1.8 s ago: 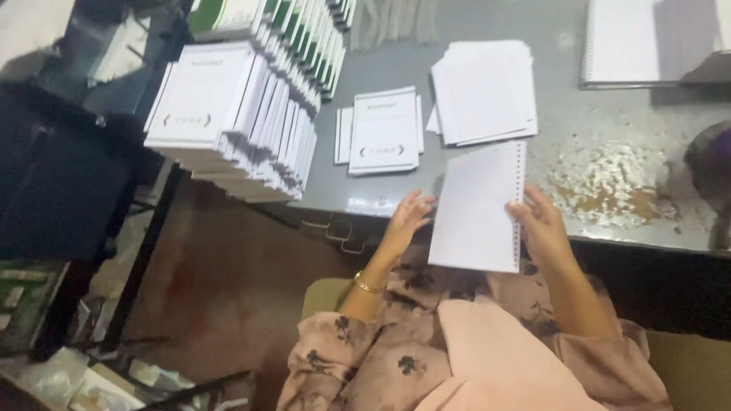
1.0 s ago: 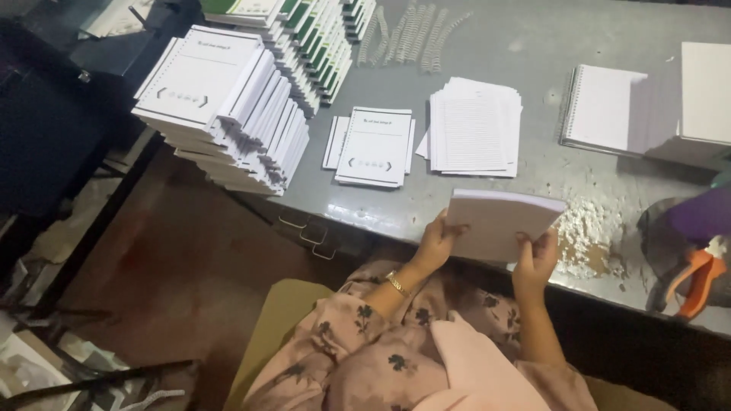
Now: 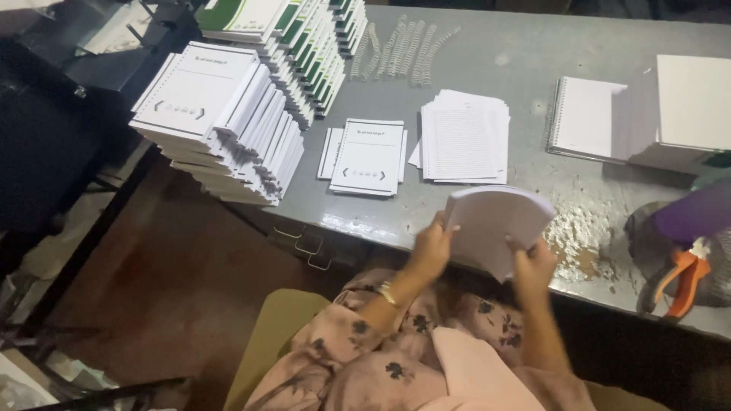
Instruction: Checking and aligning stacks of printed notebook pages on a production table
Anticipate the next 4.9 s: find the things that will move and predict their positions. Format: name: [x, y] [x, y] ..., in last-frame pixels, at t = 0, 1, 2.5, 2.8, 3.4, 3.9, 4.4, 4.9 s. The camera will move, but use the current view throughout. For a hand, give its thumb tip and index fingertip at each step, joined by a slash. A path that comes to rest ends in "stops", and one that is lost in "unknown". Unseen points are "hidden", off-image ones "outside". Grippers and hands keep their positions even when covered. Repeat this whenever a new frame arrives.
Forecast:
punched notebook page stack with printed title page: [497, 228] [477, 236] [478, 214] stops
left hand: [458, 227]/[449, 215] [459, 221]/[439, 206] [477, 224]/[482, 217] [476, 225]/[481, 217] [476, 223]/[480, 216] [470, 220]/[471, 205] [477, 227]/[478, 217] [477, 227]/[477, 218]
right hand: [506, 239]/[517, 241] [493, 236]/[506, 230] [475, 233]/[509, 207] stops

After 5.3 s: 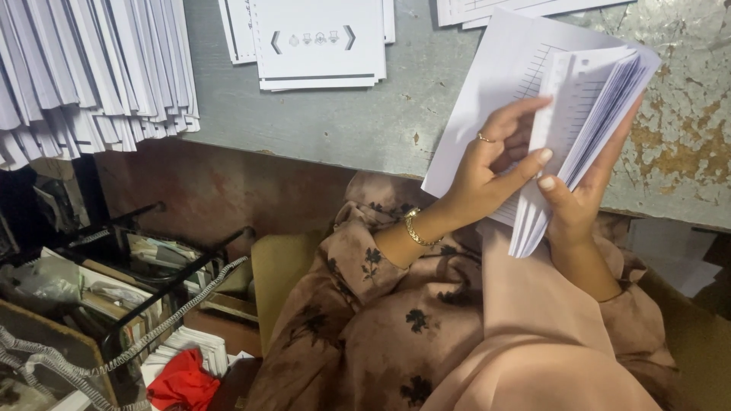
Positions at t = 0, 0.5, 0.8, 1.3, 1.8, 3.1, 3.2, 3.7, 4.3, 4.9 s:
punched notebook page stack with printed title page: [556, 123] [557, 122] [556, 122] [559, 122] [556, 123] [526, 178] [532, 193] [485, 332] [589, 284] [562, 252]
left hand: [546, 157]/[546, 101] [560, 173]/[560, 136] [559, 171]/[559, 137] [561, 171]/[561, 139] [554, 163]/[558, 135] [448, 48]/[424, 10] [425, 120]/[435, 83] [510, 228]/[526, 209] [508, 205]/[484, 179] [488, 183]/[475, 136]
right hand: [542, 171]/[637, 100] [541, 178]/[638, 100] [541, 173]/[638, 101] [541, 172]/[639, 103] [541, 172]/[637, 102] [567, 168]/[600, 120] [572, 177]/[598, 128] [480, 280]/[475, 241] [612, 205]/[621, 201] [597, 192]/[724, 129]

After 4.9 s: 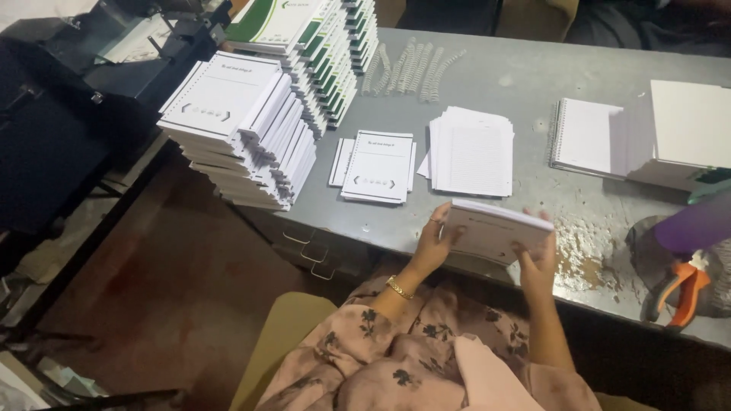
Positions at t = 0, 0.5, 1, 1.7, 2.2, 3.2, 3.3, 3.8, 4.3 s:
punched notebook page stack with printed title page: [495, 232] [502, 230] [499, 229] [409, 203] [329, 107] [234, 97] [236, 91] stops
punched notebook page stack with printed title page: [379, 167] [379, 167] [379, 167] [379, 167] [379, 167] [379, 167] [379, 167] [372, 163] [410, 146]
left hand: [462, 224]/[455, 203] [455, 231]/[461, 222] [438, 232]/[460, 220] [395, 225]/[398, 217] [237, 200]/[265, 183] [149, 210]/[165, 198] [153, 210]/[169, 198] [252, 195]/[246, 184] [320, 188]/[343, 198]
right hand: [510, 244]/[544, 214] [517, 250]/[520, 234] [508, 250]/[515, 235] [451, 242]/[460, 221] [400, 120]/[418, 123] [281, 72]/[284, 81] [288, 53]/[298, 65] [360, 203]/[355, 182] [429, 142]/[429, 146]

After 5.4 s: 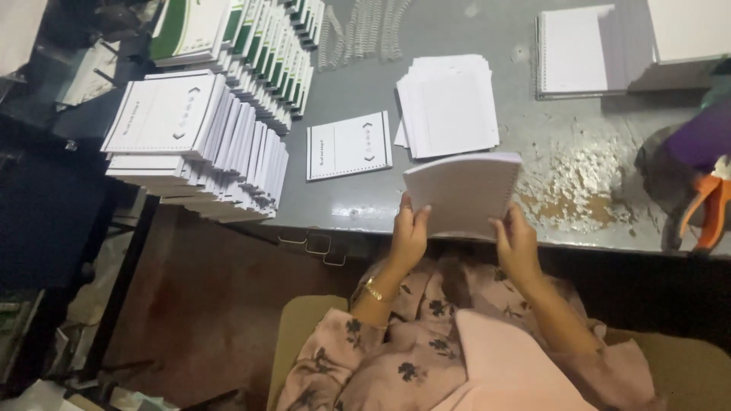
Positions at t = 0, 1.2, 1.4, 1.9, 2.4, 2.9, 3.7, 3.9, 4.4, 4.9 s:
punched notebook page stack with printed title page: [463, 196] [466, 202] [475, 202] [473, 203] [471, 202] [461, 184] [465, 181] stops
left hand: [428, 206]/[418, 185] [433, 201]/[429, 190] [449, 207]/[437, 200] [452, 200]/[433, 188] [451, 182]/[455, 171] [455, 187]/[469, 178] [464, 195]/[466, 179] [457, 192]/[466, 185] stops
right hand: [491, 219]/[498, 202] [493, 210]/[492, 203] [485, 208]/[500, 205] [488, 210]/[498, 206] [505, 202]/[500, 210] [453, 209]/[489, 166] [458, 214]/[492, 173] stops

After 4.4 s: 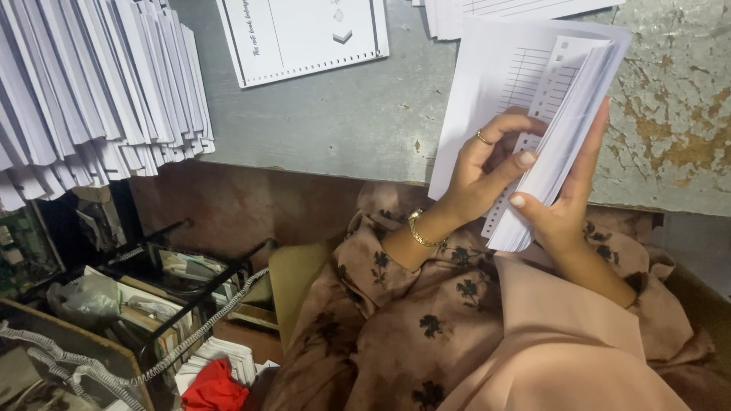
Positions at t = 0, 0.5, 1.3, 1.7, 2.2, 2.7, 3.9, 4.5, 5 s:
punched notebook page stack with printed title page: [543, 129] [543, 130] [542, 128] [542, 129] [542, 130] [543, 131] [539, 130] [488, 125] [516, 155]
left hand: [531, 155]/[539, 129] [522, 158]/[537, 129] [520, 153]/[537, 131] [532, 157]/[539, 133] [520, 149]/[539, 131] [523, 150]/[541, 134] [540, 155]/[550, 124] outside [398, 49]/[386, 23]
right hand: [514, 190]/[606, 108] [514, 191]/[609, 108] [512, 190]/[605, 108] [513, 191]/[606, 106] [513, 190]/[605, 107] [514, 190]/[608, 105] [513, 179]/[615, 90] [522, 140]/[564, 78] [550, 180]/[584, 106]

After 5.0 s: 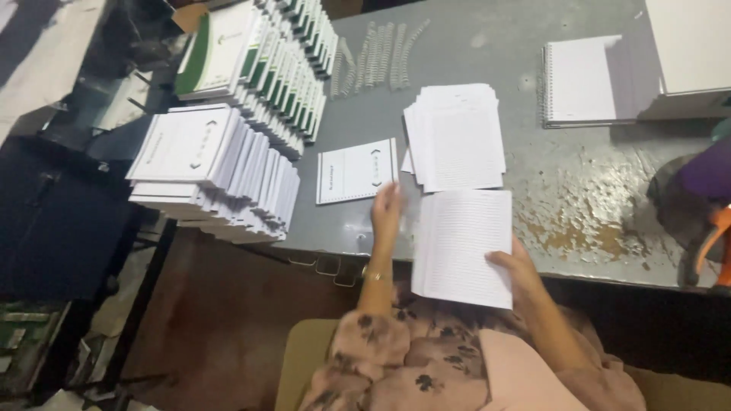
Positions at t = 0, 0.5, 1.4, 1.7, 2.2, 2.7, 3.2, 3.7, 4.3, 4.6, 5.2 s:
punched notebook page stack with printed title page: [464, 248] [439, 292] [479, 219] [474, 220] [479, 221] [487, 222] [495, 216] [400, 220] [224, 153] [204, 142] [224, 147]
left hand: [400, 189]/[395, 181] [404, 213]/[410, 203] [451, 220]/[433, 204] [452, 230]/[430, 206] [438, 229]/[436, 220] [426, 227]/[440, 218] [430, 229]/[440, 228] [348, 233]/[359, 223] [134, 295]/[168, 265] [108, 315]/[134, 290] [109, 314]/[134, 288]
right hand: [483, 258]/[494, 225] [470, 259]/[484, 236] [495, 231]/[508, 211] [481, 235]/[504, 203] [505, 239]/[499, 220] [511, 245]/[507, 224] [513, 242]/[520, 230] [435, 250]/[432, 228] [256, 170]/[257, 170] [218, 142]/[215, 135] [251, 121]/[244, 123]

